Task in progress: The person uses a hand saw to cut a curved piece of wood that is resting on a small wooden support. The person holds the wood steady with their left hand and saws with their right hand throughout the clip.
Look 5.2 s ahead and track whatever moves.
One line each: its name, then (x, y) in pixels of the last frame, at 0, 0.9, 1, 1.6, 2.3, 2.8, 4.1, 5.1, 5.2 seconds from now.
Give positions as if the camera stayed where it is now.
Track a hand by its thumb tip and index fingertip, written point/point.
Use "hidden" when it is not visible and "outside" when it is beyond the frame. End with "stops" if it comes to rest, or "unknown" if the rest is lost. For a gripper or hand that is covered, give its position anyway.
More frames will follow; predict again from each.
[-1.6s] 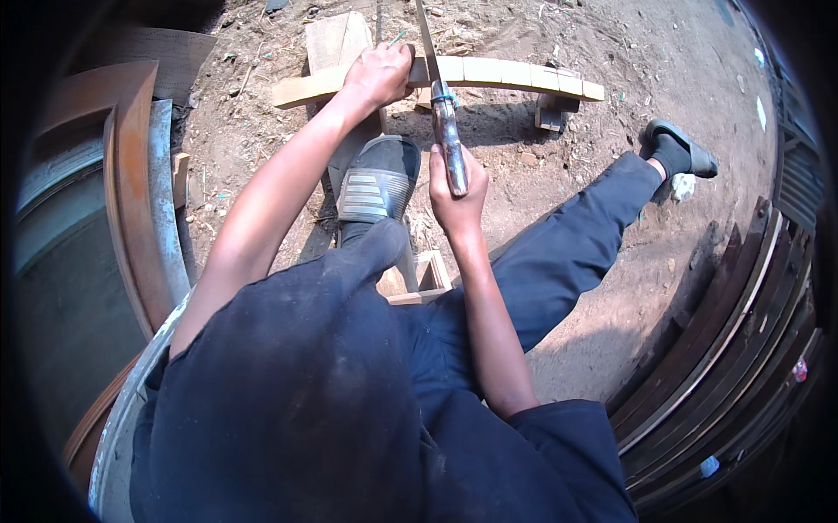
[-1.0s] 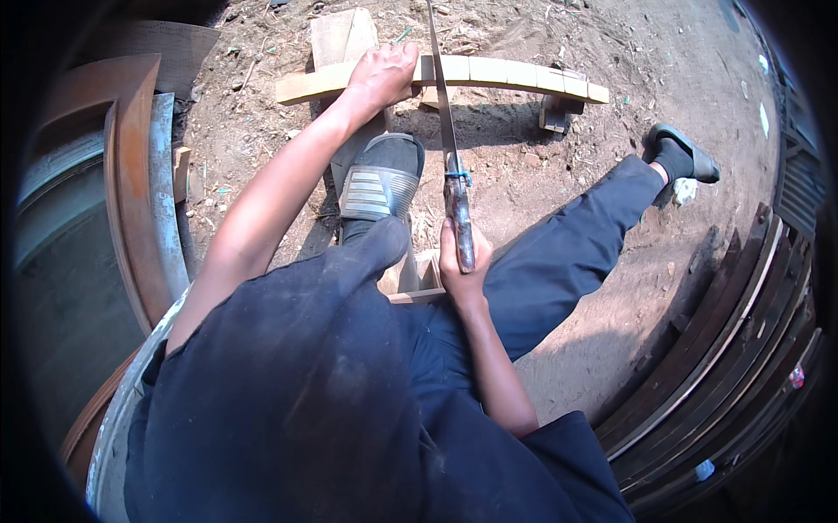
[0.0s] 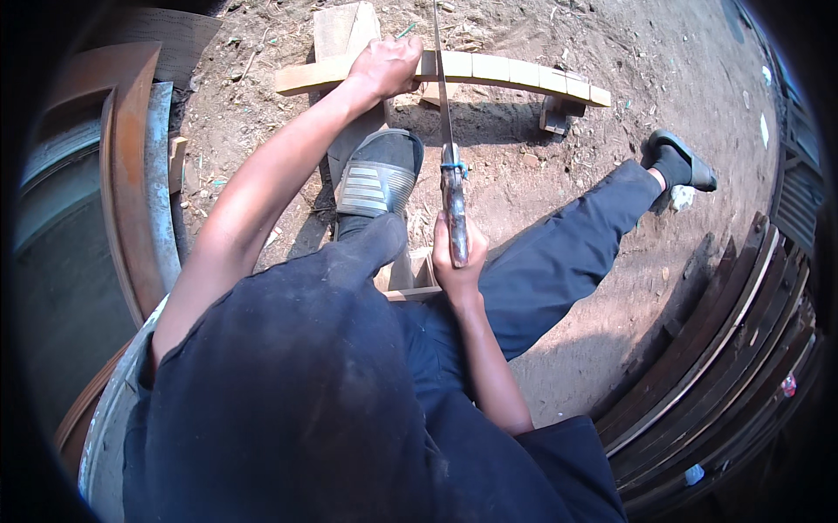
hand saw: (452, 167) (456, 179) (454, 143) (452, 80) (449, 176) (450, 196) (452, 104) (438, 90) (444, 135)
right hand: (441, 209)/(438, 218) (443, 215)/(440, 221) (444, 203)/(441, 211) (444, 128)/(442, 147) (436, 222)/(434, 216) (440, 237)/(437, 242) (441, 156)/(439, 175) (425, 140)/(425, 152) (428, 190)/(427, 197)

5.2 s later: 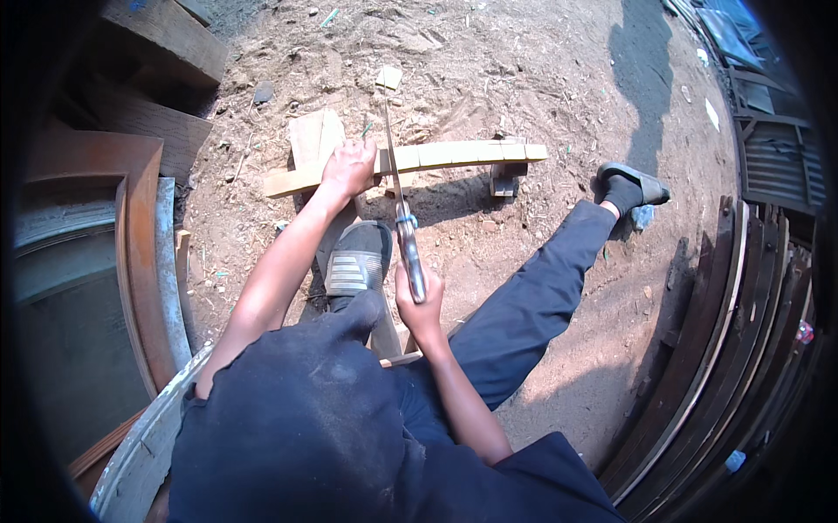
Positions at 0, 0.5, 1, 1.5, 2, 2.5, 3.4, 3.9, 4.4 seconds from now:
hand saw: (406, 220) (406, 233) (410, 238) (412, 232) (406, 219) (410, 205) (402, 171) (405, 161) (412, 173)
right hand: (400, 268)/(400, 274) (405, 278)/(406, 284) (409, 282)/(410, 292) (411, 278)/(410, 285) (401, 267)/(401, 272) (406, 248)/(409, 261) (401, 222)/(402, 233) (404, 203)/(403, 220) (408, 215)/(409, 231)

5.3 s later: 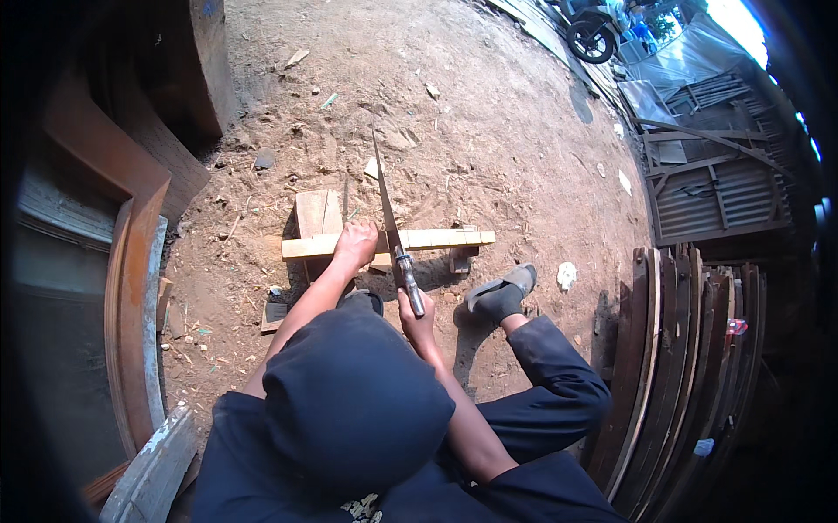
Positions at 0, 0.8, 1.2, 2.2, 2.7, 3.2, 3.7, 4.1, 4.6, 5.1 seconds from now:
hand saw: (402, 258) (405, 272) (409, 295) (400, 263) (406, 274) (408, 306) (408, 323) (410, 312) (427, 323) (432, 326)
right hand: (402, 291)/(403, 304) (404, 311)/(405, 322) (407, 328)/(409, 337) (399, 305)/(400, 316) (404, 308)/(403, 322) (408, 340)/(408, 347) (408, 353)/(407, 357) (409, 349)/(410, 358) (425, 356)/(425, 365) (431, 358)/(432, 369)

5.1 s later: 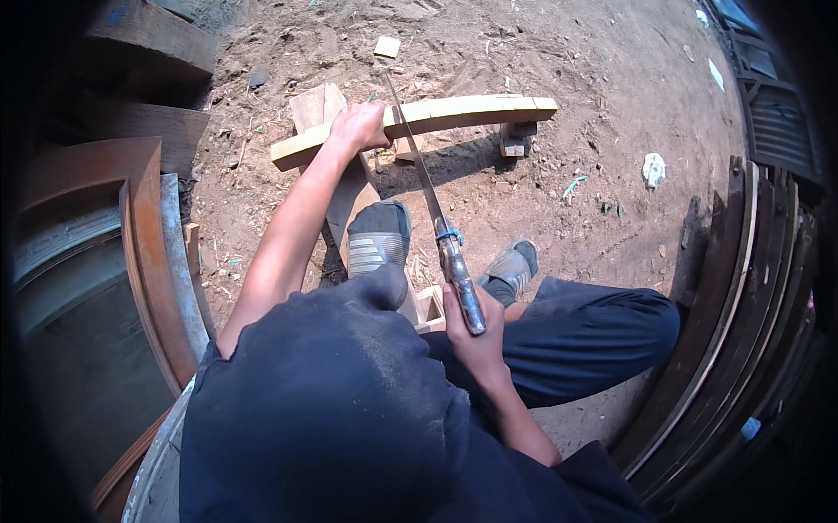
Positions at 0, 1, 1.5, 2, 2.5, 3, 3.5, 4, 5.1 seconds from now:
hand saw: (446, 235) (433, 191) (430, 171) (428, 155) (422, 150) (428, 168) (437, 190) (454, 221) (447, 210)
right hand: (443, 280)/(447, 293) (438, 244)/(439, 258) (432, 223)/(434, 242) (428, 203)/(433, 222) (425, 206)/(429, 224) (426, 221)/(432, 236) (436, 244)/(440, 258) (457, 272)/(457, 287) (452, 263)/(454, 280)

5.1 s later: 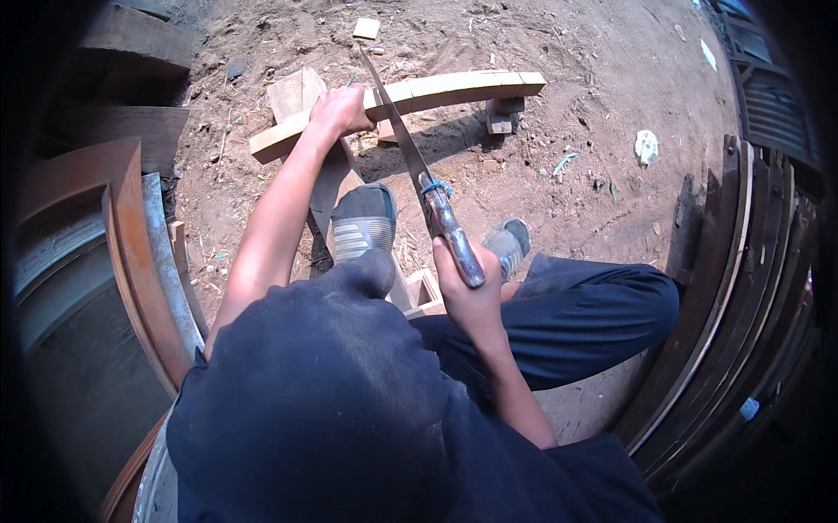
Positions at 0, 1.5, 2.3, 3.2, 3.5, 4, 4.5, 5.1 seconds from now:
hand saw: (432, 188) (406, 122) (414, 149) (430, 211) (439, 216) (428, 216) (439, 211) (412, 136)
right hand: (439, 243)/(443, 262) (412, 171)/(413, 189) (415, 205)/(418, 217) (433, 253)/(435, 264) (439, 269)/(442, 275) (429, 264)/(434, 277) (442, 266)/(443, 275) (417, 186)/(423, 201)

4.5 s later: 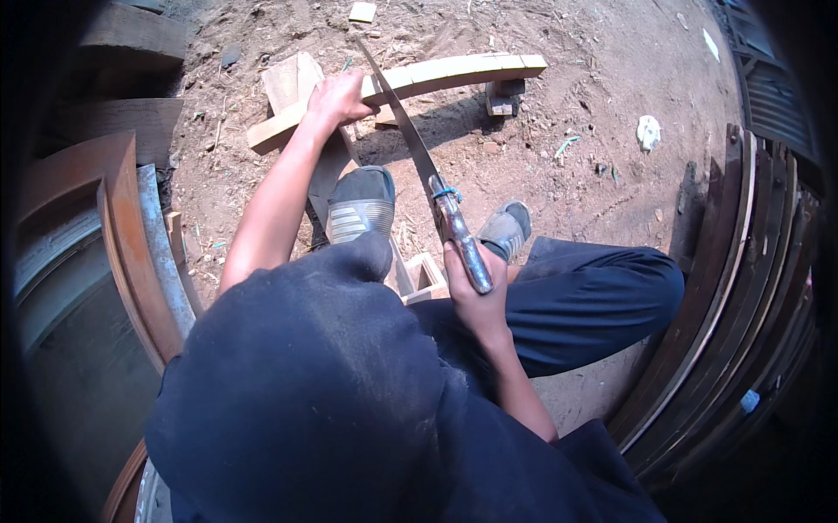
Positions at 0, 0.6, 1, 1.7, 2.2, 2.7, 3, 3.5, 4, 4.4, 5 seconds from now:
hand saw: (444, 194) (418, 118) (415, 130) (442, 202) (442, 199) (427, 159) (443, 199) (438, 201) (441, 180) (440, 194) (416, 105)
curved piece of wood: (394, 84) (411, 83) (402, 83) (408, 85) (402, 84) (402, 85) (404, 87) (406, 85) (402, 83) (405, 84) (409, 84)
left hand: (361, 108)/(351, 89) (374, 106)/(368, 87) stops
right hand: (446, 250)/(447, 259) (422, 168)/(428, 184) (418, 188)/(423, 204) (438, 250)/(443, 257) (445, 254)/(448, 266) (432, 217)/(434, 227) (443, 243)/(445, 249) (438, 246)/(440, 256) (444, 232)/(443, 241) (443, 248)/(443, 257) (420, 158)/(423, 174)

